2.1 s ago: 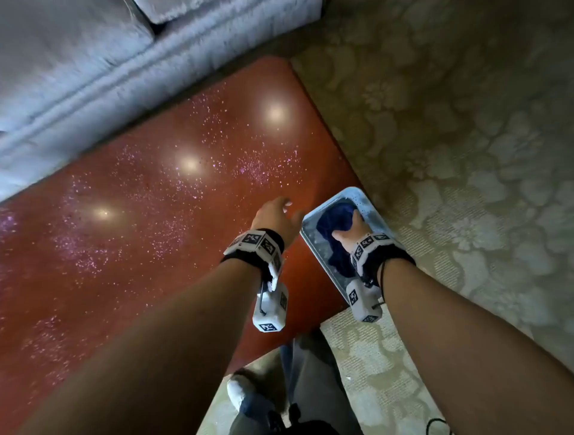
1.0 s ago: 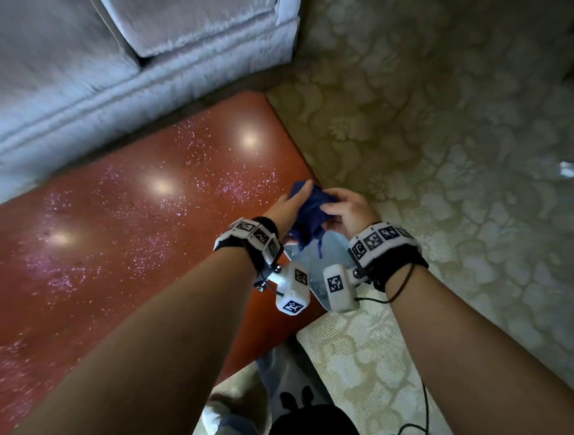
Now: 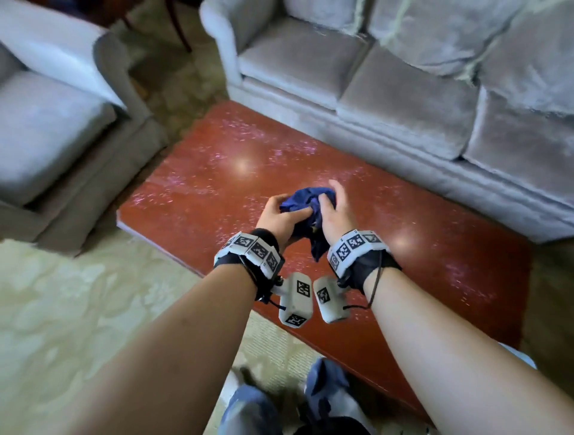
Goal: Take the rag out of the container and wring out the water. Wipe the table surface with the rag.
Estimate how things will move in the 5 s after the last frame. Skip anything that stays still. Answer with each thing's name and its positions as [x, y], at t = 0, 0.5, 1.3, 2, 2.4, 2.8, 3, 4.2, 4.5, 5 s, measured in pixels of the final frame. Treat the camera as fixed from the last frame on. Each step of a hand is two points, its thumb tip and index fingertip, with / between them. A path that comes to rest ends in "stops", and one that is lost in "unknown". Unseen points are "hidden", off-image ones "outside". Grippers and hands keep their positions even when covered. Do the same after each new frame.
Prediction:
blue rag: [309, 213] [133, 221] [159, 186] [153, 184] [161, 179] [154, 190] [153, 187] [150, 195] [144, 209] [150, 215]
left hand: [308, 209]/[295, 201] [96, 187]/[133, 204] [104, 189]/[99, 189] [123, 209]/[121, 207] [127, 211]/[126, 208] [129, 212]/[127, 210] [125, 213]/[126, 212] [110, 202]/[113, 202] [110, 201]/[109, 198] [120, 189]/[121, 187]
right hand: [320, 193]/[322, 183] [104, 203]/[129, 199] [155, 181]/[160, 179] [148, 181]/[158, 178] [146, 184]/[161, 173] [135, 196]/[142, 194] [132, 195]/[142, 194] [139, 204]/[136, 195] [122, 222]/[123, 216] [134, 227]/[132, 216]

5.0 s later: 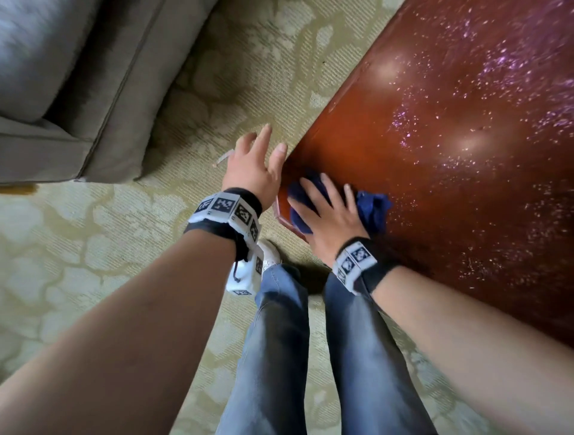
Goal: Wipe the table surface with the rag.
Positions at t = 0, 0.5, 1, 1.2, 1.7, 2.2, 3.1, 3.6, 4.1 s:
blue rag: [337, 205] [399, 179] [401, 191] [388, 193] [321, 204] [314, 204] [308, 212] [309, 211] [308, 204]
left hand: [280, 142]/[265, 123] [327, 155]/[305, 120] [326, 162]/[304, 121] [315, 160]/[314, 114] [328, 132]/[321, 118] [306, 147]/[326, 117] [302, 142]/[329, 118] [304, 143]/[330, 117] [302, 137]/[330, 114]
right hand: [308, 229]/[293, 197] [358, 194]/[365, 155] [364, 197]/[375, 157] [354, 187]/[377, 155] [284, 196]/[317, 162] [284, 202]/[316, 179] [273, 210]/[314, 195] [265, 201]/[293, 181] [270, 193]/[297, 174]

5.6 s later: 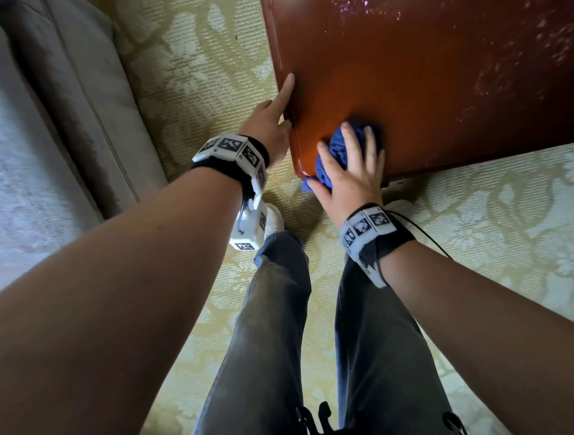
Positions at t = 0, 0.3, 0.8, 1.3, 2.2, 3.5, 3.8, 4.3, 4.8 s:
blue rag: [346, 157] [360, 165] [391, 107] [469, 86] [562, 74] [491, 74] outside outside outside
left hand: [283, 117]/[283, 70] [283, 113]/[286, 68] [313, 114]/[285, 74] [332, 104]/[285, 90] [405, 88]/[347, 84] [399, 92]/[342, 86] [420, 84]/[365, 92] [531, 62]/[472, 72] [541, 61]/[478, 69]
right hand: [309, 180]/[321, 146] [333, 192]/[338, 157] [355, 120]/[373, 78] [432, 97]/[452, 55] [533, 83]/[556, 35] [449, 104]/[458, 65] [557, 86]/[566, 52] outside outside

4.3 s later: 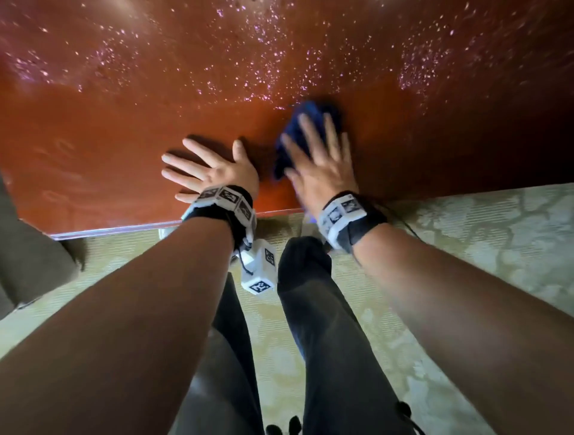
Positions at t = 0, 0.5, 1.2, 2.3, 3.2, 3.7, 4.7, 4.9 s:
blue rag: [308, 144] [340, 141] [337, 139] [469, 111] [532, 109] [485, 119] outside outside
left hand: [234, 140]/[184, 142] [241, 141]/[189, 141] [245, 143]/[192, 142] [355, 132]/[302, 133] [357, 132]/[304, 134] [353, 133]/[303, 137] [517, 104]/[459, 114] [515, 105]/[458, 115]
right hand: [292, 167]/[292, 133] [314, 163]/[322, 129] [309, 163]/[315, 128] [437, 138]/[445, 102] [499, 126]/[515, 93] [463, 147]/[469, 112] outside outside

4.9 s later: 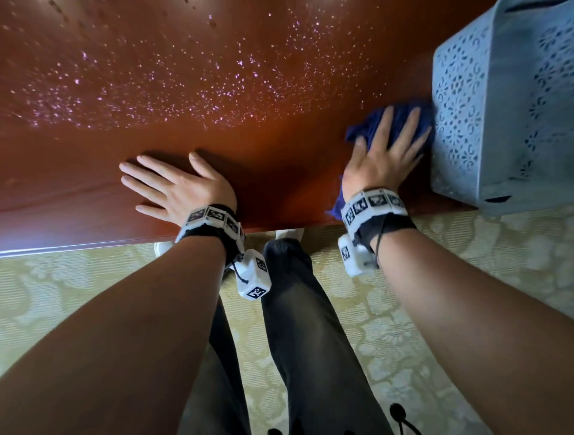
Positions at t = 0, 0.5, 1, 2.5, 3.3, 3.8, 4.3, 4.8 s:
blue rag: [384, 144] [379, 115] [368, 98] [289, 126] [196, 88] [198, 111] [167, 138] [127, 163]
left hand: [187, 155]/[138, 162] [187, 155]/[139, 160] [189, 155]/[140, 161] [151, 192]/[54, 165] [87, 207]/outside [38, 211]/outside outside outside
right hand: [359, 135]/[387, 111] [356, 111]/[381, 80] [338, 96]/[366, 56] [265, 136]/[294, 87] [162, 88]/[197, 41] [165, 103]/[206, 69] [140, 138]/[172, 96] [108, 175]/[122, 127]

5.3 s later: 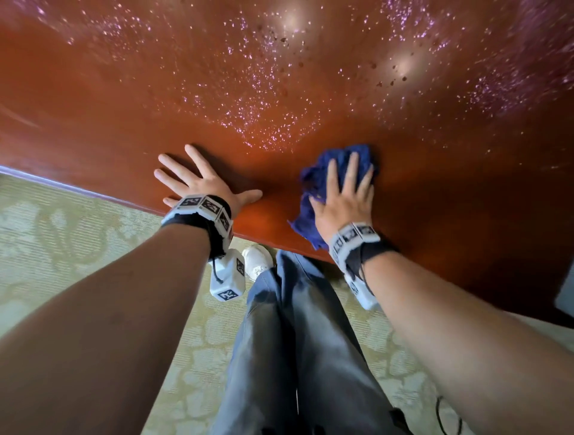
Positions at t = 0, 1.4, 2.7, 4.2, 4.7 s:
blue rag: [334, 187] [327, 152] [240, 115] [78, 37] [91, 31]
left hand: [264, 190]/[185, 146] [180, 163]/[107, 106] [92, 151]/[21, 69] [44, 123]/outside [28, 118]/outside
right hand: [311, 199]/[335, 162] [306, 146]/[342, 122] [220, 105]/[258, 84] [60, 69]/[60, 13] [67, 39]/outside

